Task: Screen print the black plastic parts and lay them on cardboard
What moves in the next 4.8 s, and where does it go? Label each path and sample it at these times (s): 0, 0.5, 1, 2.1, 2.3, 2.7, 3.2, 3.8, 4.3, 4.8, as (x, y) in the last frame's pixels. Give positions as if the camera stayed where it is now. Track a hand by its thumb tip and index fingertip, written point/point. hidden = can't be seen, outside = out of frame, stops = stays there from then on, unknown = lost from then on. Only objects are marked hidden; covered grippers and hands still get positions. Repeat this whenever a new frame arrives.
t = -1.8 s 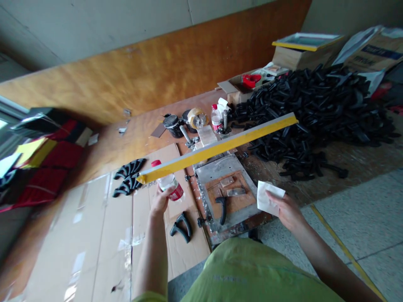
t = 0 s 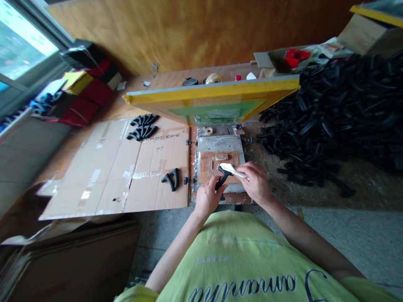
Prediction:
white tissue: (232, 170) (240, 162) (222, 167) (224, 165) (231, 154) (251, 140) (247, 139) (241, 140) (254, 142) hidden
black plastic handle: (222, 179) (227, 179) (220, 179) (226, 180) (234, 175) (228, 164) (223, 163) (231, 167) (219, 173) (233, 173)
left hand: (224, 185)/(221, 181) (227, 187)/(226, 179) (224, 182)/(223, 176) (229, 184)/(229, 177) (231, 183)/(231, 175) (230, 167)/(232, 172) (220, 163)/(226, 169) (230, 164)/(233, 177) (218, 166)/(223, 176) (237, 167)/(235, 176)
right hand: (237, 172)/(234, 174) (228, 163)/(231, 165) (221, 168)/(223, 171) (225, 166)/(228, 171) (228, 159)/(230, 162) (247, 138)/(249, 139) (244, 137)/(245, 140) (234, 140)/(238, 142) (251, 132)/(249, 132) (246, 124)/(243, 118)

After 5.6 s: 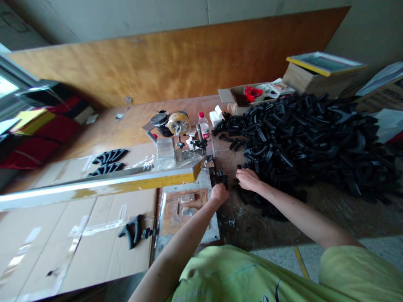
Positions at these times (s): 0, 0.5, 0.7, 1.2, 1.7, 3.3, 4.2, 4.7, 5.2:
yellow-edged screen printing frame: (135, 179) (135, 179) (135, 179) (135, 179) (161, 221) (166, 205) (162, 155) (162, 155) (176, 213)
black plastic handle: (241, 170) (210, 198) (178, 209) (163, 220) hidden hidden (100, 256) (96, 255) (96, 255)
black plastic handle: hidden hidden hidden hidden hidden hidden (232, 192) (182, 210) hidden
left hand: (226, 192)/(225, 189) (201, 218)/(203, 211) (173, 228)/(178, 221) (107, 210)/(118, 197) (117, 221)/(135, 213) (101, 209)/(122, 206) (122, 239)/(126, 248) (114, 204)/(123, 207) (114, 223)/(134, 214)
right hand: (240, 182)/(238, 181) (214, 195)/(216, 191) (191, 201)/(187, 197) (174, 219)/(168, 208) (207, 179)/(208, 176) (204, 165)/(207, 162) (232, 197)/(234, 202) (190, 209)/(184, 204) unknown

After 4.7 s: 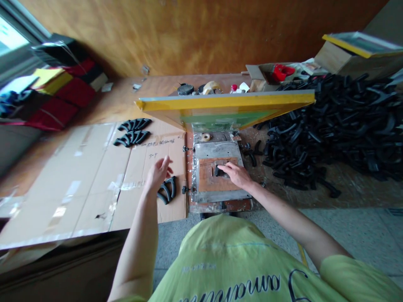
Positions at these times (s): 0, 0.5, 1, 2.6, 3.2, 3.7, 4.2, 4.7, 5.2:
yellow-edged screen printing frame: (220, 112) (221, 170) (219, 168) (219, 112) (219, 112) (219, 112) (222, 164) (220, 168) (219, 168)
ink-covered squeegee: (218, 139) (218, 139) (218, 165) hidden hidden hidden (216, 134) (217, 160) (217, 174)
black plastic handle: (221, 170) hidden hidden (207, 176) (152, 200) stops
black plastic handle: hidden hidden hidden hidden (267, 154) (227, 167) hidden hidden hidden
left hand: (168, 156)/(171, 162) (180, 166)/(187, 166) (194, 181)/(193, 175) (208, 175)/(215, 182) (159, 197)/(163, 206) (163, 154)/(168, 156) (173, 160)/(185, 161) (194, 181)/(192, 175) (194, 181)/(193, 177)

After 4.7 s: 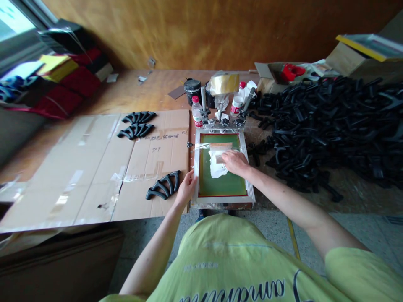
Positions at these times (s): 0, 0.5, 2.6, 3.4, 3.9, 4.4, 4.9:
yellow-edged screen printing frame: (223, 165) (223, 166) (234, 115) (234, 115) (234, 115) (234, 115) (228, 161)
ink-covered squeegee: (223, 157) (223, 171) hidden hidden (219, 103) stops
black plastic handle: (161, 186) (161, 186) (161, 186) (156, 182) (130, 145) stops
black plastic handle: (155, 193) (155, 193) (155, 193) (145, 186) (120, 146) (125, 149) (125, 149)
black plastic handle: hidden hidden hidden (140, 195) (113, 152) (118, 152) (118, 152)
bunch of black plastic handles: (171, 182) (171, 182) (171, 182) (167, 179) (142, 145) stops
black plastic handle: hidden hidden (280, 154) (221, 167) (222, 168) (219, 170) hidden
right hand: (224, 162)/(222, 162) (227, 171)/(222, 171) (278, 151)/(282, 149) (229, 168)/(220, 165) (230, 169)/(223, 165) (217, 177)/(212, 166) unknown

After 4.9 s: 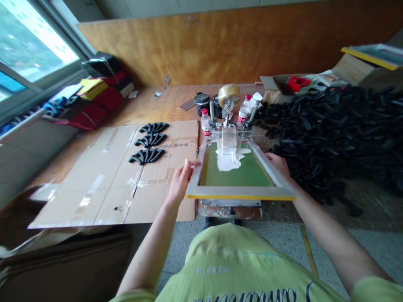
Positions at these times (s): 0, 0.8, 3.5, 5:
yellow-edged screen printing frame: (234, 169) (229, 173) (232, 175) (237, 155)
ink-covered squeegee: (229, 140) (234, 170) (229, 146) (229, 146)
left hand: (190, 161)/(200, 163) (205, 183)/(202, 177) (193, 168)/(201, 171) (187, 147)/(197, 149)

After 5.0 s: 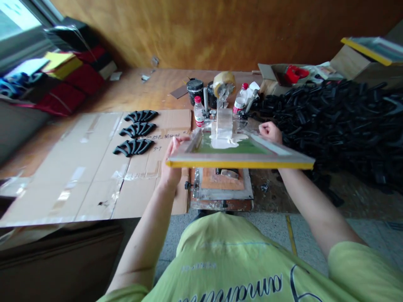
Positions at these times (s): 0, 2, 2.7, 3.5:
yellow-edged screen printing frame: (232, 148) (227, 167) (223, 167) (234, 140)
ink-covered squeegee: (224, 124) (224, 124) (228, 165) (226, 120)
left hand: (177, 138)/(189, 141) (186, 161)/(192, 159) (198, 177)/(195, 172) (175, 128)/(189, 130)
right hand: (256, 129)/(255, 129) (252, 149)/(250, 148) (229, 172)/(227, 172) unknown

